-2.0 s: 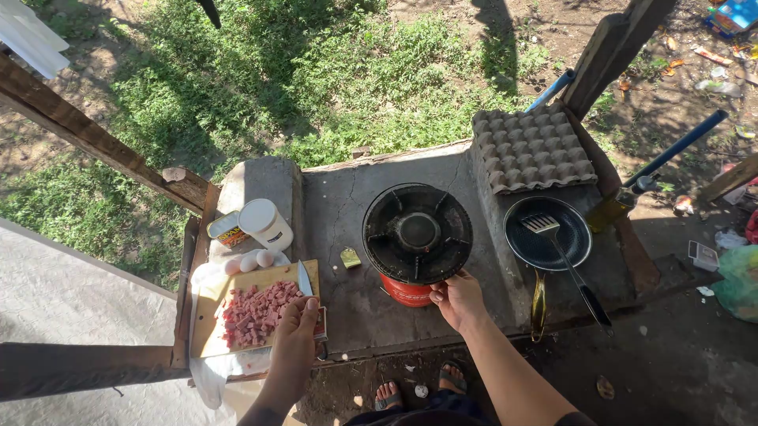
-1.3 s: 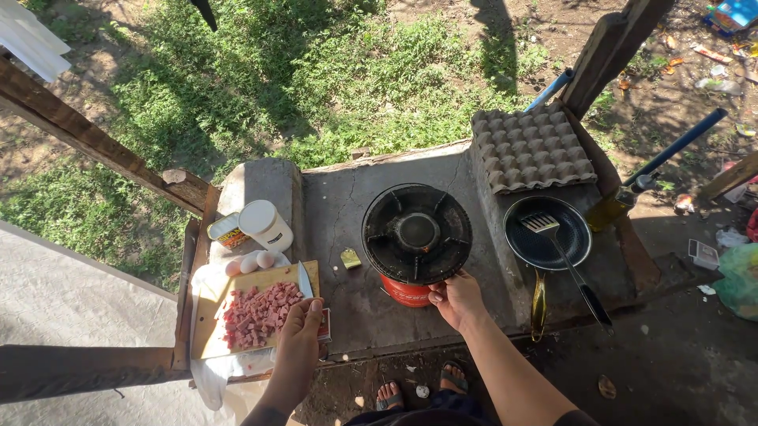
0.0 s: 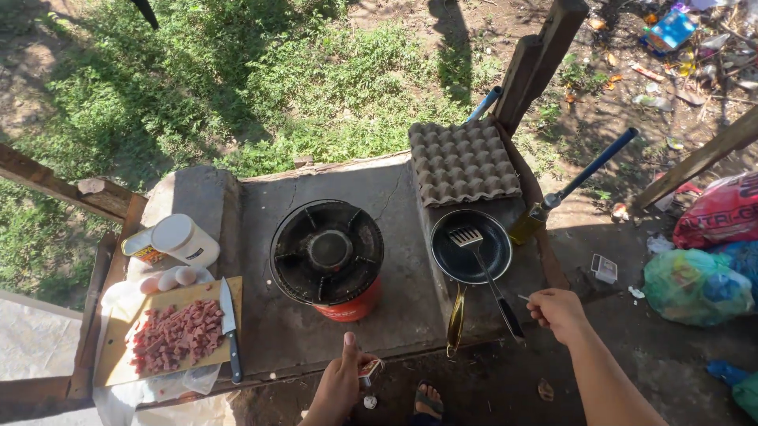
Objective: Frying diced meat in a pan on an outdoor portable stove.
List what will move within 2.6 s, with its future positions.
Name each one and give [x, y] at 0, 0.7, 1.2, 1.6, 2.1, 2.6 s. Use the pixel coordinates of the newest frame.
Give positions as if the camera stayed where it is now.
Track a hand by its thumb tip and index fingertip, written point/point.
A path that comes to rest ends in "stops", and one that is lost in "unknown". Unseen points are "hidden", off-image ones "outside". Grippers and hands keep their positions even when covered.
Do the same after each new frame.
black frying pan with gold handle: [470, 247] [470, 247] [478, 246] [478, 251] [455, 281] [402, 252]
slotted metal spatula with black handle: [484, 270] [484, 270] [493, 275] [492, 275] [514, 271] [517, 234]
small red matchbox: [371, 369] [513, 294] [532, 273] stops
left hand: [348, 335]/[378, 367] [478, 301]/[459, 287] [479, 326]/[459, 323] [472, 331]/[462, 340] [423, 380]/[415, 386] [354, 382]/[349, 389]
right hand: [532, 298]/[530, 298] [519, 293]/[515, 302] [514, 288]/[523, 298] [507, 317]/[513, 315] [522, 338]/[525, 331] [519, 307]/[519, 296]

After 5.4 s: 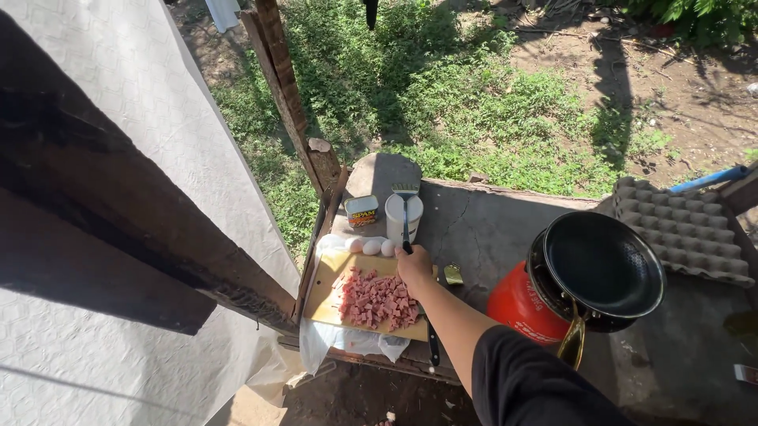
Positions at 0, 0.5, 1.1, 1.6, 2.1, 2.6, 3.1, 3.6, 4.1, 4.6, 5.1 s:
black frying pan with gold handle: [603, 264] [603, 264] [603, 264] [603, 264] [603, 264] [603, 264] [603, 264] [612, 275] [616, 272] [611, 276] [613, 280]
slotted metal spatula with black handle: [405, 219] [401, 225] [392, 273] stops
glass oil bottle with pour spout: outside outside outside [754, 325] [735, 315] [720, 317] outside outside outside [711, 285] [742, 258]
right hand: [396, 247]/[398, 256] [399, 253]/[423, 249] [656, 280]/[648, 253] outside outside outside outside outside outside outside/[749, 258] outside/[689, 242]

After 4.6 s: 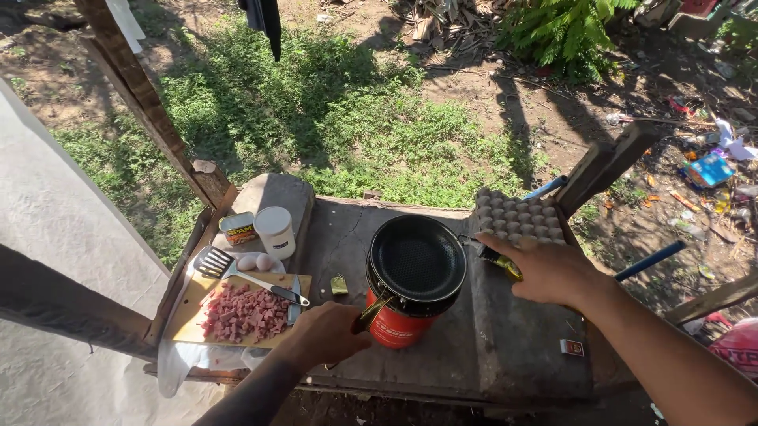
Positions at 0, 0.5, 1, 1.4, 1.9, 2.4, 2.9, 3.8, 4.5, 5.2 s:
glass oil bottle with pour spout: [515, 265] [528, 241] [524, 223] [518, 233] [514, 236] [514, 244] [505, 250] [491, 254] [464, 273] [505, 285]
left hand: [368, 340]/[353, 336] [363, 342]/[347, 342] [368, 342]/[345, 346] [367, 343]/[343, 348] [368, 332]/[348, 321] [373, 314]/[368, 303] [376, 314]/[369, 304] [379, 315]/[365, 304] [388, 286]/[396, 257] [476, 260]/[477, 213]
right hand: [516, 289]/[484, 231] [507, 248]/[450, 222] [496, 234]/[439, 216] [487, 242]/[435, 234] [486, 247]/[433, 237] [482, 251]/[432, 237] [482, 262]/[429, 242] [468, 258]/[417, 233] [473, 287]/[438, 239] [494, 279]/[510, 264]

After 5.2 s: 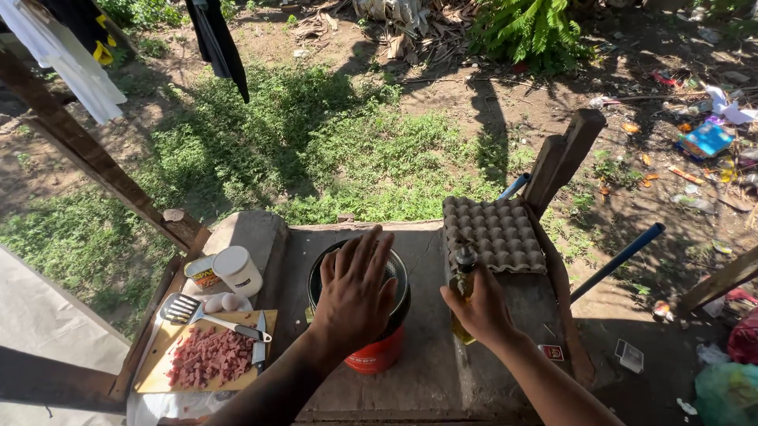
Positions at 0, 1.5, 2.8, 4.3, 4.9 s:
black frying pan with gold handle: [359, 284] [359, 284] [370, 265] [394, 253] [390, 255]
glass oil bottle with pour spout: [463, 299] [537, 295] stops
left hand: [392, 283]/[385, 235] [296, 279]/[296, 263] [324, 287]/[335, 295] stops
right hand: [442, 296]/[458, 278] [461, 347]/[458, 354] [350, 363]/[345, 379] [386, 353]/[377, 367] [383, 354]/[374, 368]

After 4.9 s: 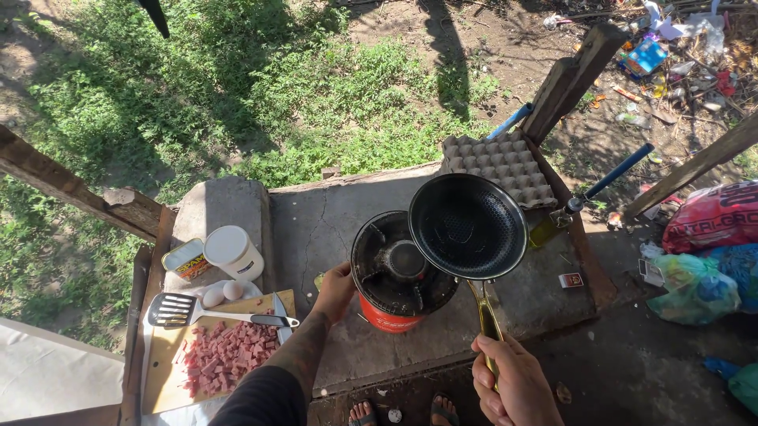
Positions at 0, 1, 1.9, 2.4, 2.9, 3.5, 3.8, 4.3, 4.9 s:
black frying pan with gold handle: [468, 227] [446, 256] [424, 279] [413, 251] stops
slotted metal spatula with black handle: [221, 315] [221, 315] [221, 315] [221, 315] [221, 315] [229, 315] [230, 317] [236, 309] [190, 258]
kitchen knife with black handle: [283, 329] [283, 329] [283, 329] [283, 329] [283, 329] [283, 329] [299, 353] [293, 350] [147, 365]
left hand: [366, 266]/[373, 266] [363, 355]/[360, 350] [422, 383]/[434, 390] [414, 385]/[418, 374] [323, 406]/[329, 393] [314, 415]/[313, 417] [328, 383]/[319, 395] [313, 385]/[325, 396] [166, 415]/[177, 413]
right hand: [485, 335]/[477, 350] [486, 364]/[486, 373] [455, 382]/[453, 403] [463, 342]/[470, 336] outside [285, 327]/[281, 308] [278, 335]/[280, 312] [277, 320]/[280, 304] [241, 304]/[239, 298]

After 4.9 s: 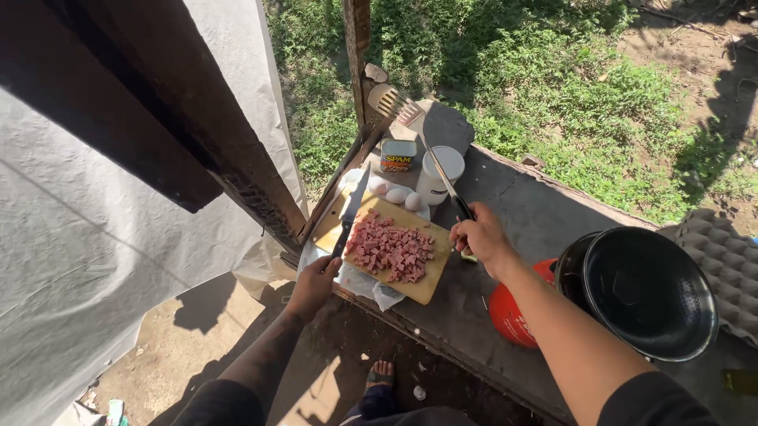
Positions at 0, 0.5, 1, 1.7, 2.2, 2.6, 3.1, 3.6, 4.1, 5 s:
slotted metal spatula with black handle: [436, 163] [434, 206] [420, 223] [390, 215] [383, 205] [400, 217] [435, 242] [440, 318] [440, 307] [430, 297]
kitchen knife with black handle: [349, 217] [330, 223] stops
left hand: [339, 260]/[339, 264] [318, 252]/[318, 256] [317, 259]/[304, 250] [359, 249]/[347, 236] [364, 250]/[347, 232] [369, 260]/[348, 235] [377, 279]/[349, 228] [371, 272]/[356, 230] [372, 268]/[357, 230] [357, 278]/[345, 275]
right hand: [460, 227]/[459, 220] [449, 264]/[453, 270] [436, 266]/[443, 248] [427, 240]/[416, 223] [435, 215]/[407, 203] [440, 239]/[427, 222] [449, 294]/[454, 284] [476, 374]/[479, 360] [470, 356]/[472, 344] [459, 344]/[462, 332]

